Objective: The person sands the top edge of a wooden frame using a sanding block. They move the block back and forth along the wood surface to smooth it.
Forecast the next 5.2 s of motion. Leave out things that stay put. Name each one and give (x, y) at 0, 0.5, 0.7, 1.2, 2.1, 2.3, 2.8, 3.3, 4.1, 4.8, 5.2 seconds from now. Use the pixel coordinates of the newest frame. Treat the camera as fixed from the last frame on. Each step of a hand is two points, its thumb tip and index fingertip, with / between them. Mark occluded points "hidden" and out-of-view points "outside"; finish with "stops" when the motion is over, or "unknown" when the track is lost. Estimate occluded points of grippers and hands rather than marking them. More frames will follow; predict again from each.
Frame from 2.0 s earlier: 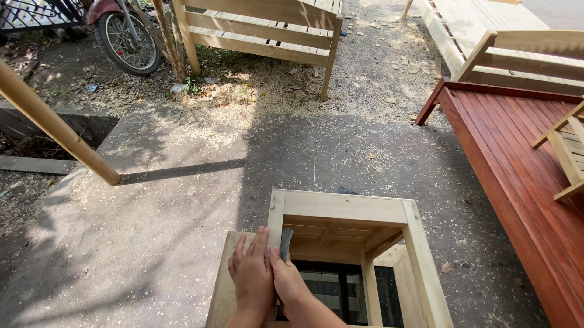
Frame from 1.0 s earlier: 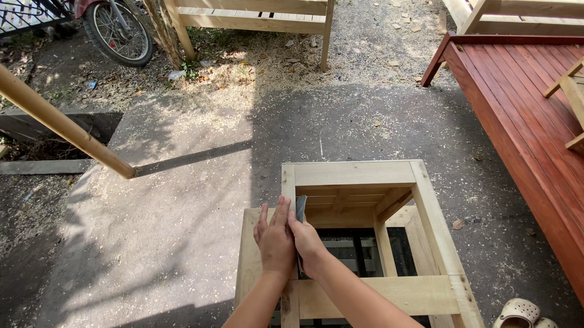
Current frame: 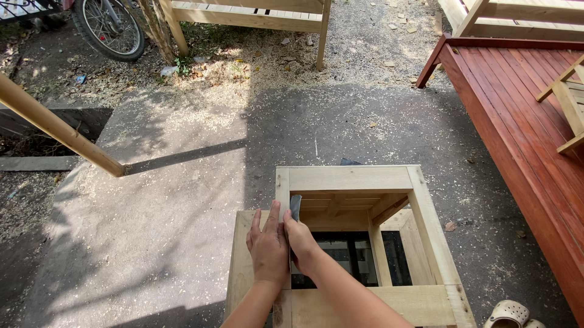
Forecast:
folded sheet of sandpaper, dark grey with tan back: (295, 217) (293, 219) (292, 230) (295, 222) (298, 239) (296, 220) (293, 221) (293, 226) (373, 199) (319, 194) (319, 196)
left hand: (282, 226)/(277, 205) (281, 226)/(277, 206) (280, 226)/(275, 206) (278, 223)/(260, 201) (277, 226)/(260, 205) (278, 226)/(262, 204) (272, 227)/(263, 203) (274, 229)/(266, 206) (284, 207)/(270, 185) (289, 207)/(271, 188) (290, 208)/(272, 189)
right hand: (289, 212)/(270, 224) (294, 212)/(270, 222) (289, 213)/(266, 217) (296, 209)/(264, 215) (295, 225)/(269, 232) (295, 210)/(265, 219) (290, 211)/(271, 221) (288, 214)/(268, 220) (391, 192)/(374, 179) (342, 180)/(335, 175) (346, 178)/(337, 182)

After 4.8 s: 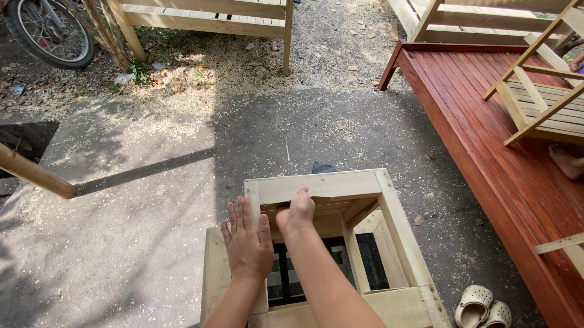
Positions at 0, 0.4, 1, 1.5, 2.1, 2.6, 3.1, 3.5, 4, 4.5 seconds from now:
folded sheet of sandpaper, dark grey with tan back: (294, 200) (294, 202) (347, 196) (350, 195) (292, 203) (340, 202) (355, 196) (354, 196) (344, 196) (321, 198)
left hand: (264, 218)/(243, 199) (265, 218)/(244, 200) (270, 221)/(248, 200) (277, 220)/(252, 203) stops
right hand: (316, 185)/(308, 180) (319, 183)/(311, 187) (354, 187)/(338, 187) (361, 187)/(346, 187) (323, 183)/(317, 188) (333, 195)/(330, 185) (335, 192)/(335, 187) (333, 190)/(333, 188) (343, 184)/(331, 181) (331, 185)/(317, 183)

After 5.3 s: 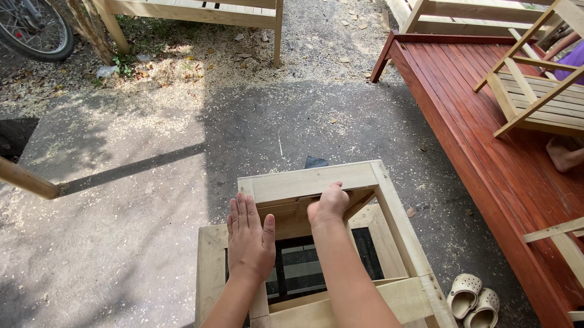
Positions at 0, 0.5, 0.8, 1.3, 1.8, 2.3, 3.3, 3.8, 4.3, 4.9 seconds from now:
folded sheet of sandpaper, dark grey with tan back: (327, 195) (403, 181) (371, 195) (362, 186) (361, 193) (351, 211) (330, 234) (332, 238) (331, 227) (336, 239)
left hand: (271, 217)/(245, 197) (256, 218)/(238, 191) (248, 225)/(229, 194) (236, 230)/(214, 196) (233, 229)/(212, 196) (281, 225)/(266, 188) (330, 213)/(348, 216) (328, 221)/(345, 229) (331, 223)/(346, 227) (338, 222)/(350, 231)
right hand: (340, 182)/(327, 181) (388, 197)/(389, 166) (356, 219)/(357, 184) (343, 201)/(350, 170) (340, 202)/(344, 175) (356, 225)/(347, 208) (350, 192)/(342, 181) (351, 194)/(344, 182) (350, 199)/(343, 187) (350, 200)/(346, 186)

